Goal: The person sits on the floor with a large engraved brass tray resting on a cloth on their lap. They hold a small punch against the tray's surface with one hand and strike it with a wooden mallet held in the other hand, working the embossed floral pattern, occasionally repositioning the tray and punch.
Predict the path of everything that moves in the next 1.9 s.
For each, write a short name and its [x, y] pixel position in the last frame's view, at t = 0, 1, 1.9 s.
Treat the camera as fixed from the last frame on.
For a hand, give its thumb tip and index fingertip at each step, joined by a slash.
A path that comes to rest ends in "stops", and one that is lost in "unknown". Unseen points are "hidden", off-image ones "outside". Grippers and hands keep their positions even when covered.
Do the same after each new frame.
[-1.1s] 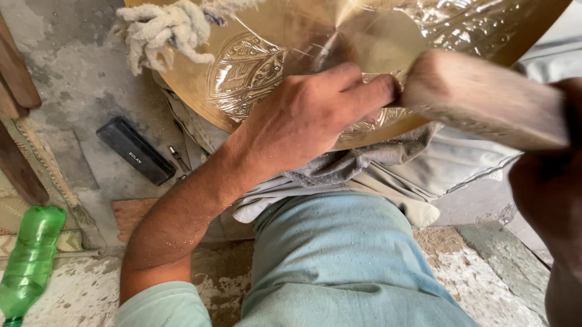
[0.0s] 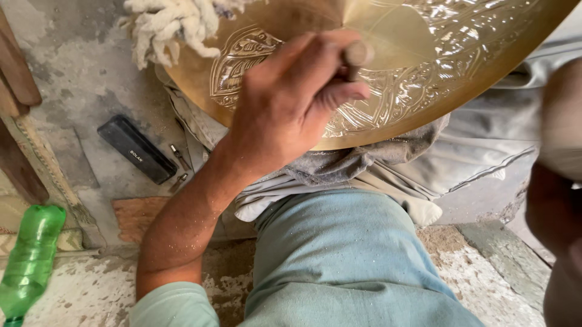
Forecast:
wooden mallet: [564, 123] [524, 52] outside
small metal punch: [354, 58] [356, 77] [325, 88]
left hand: [373, 96]/[368, 67] [371, 99]/[354, 70] [363, 98]/[340, 100]
right hand: [531, 149]/[548, 95] outside outside

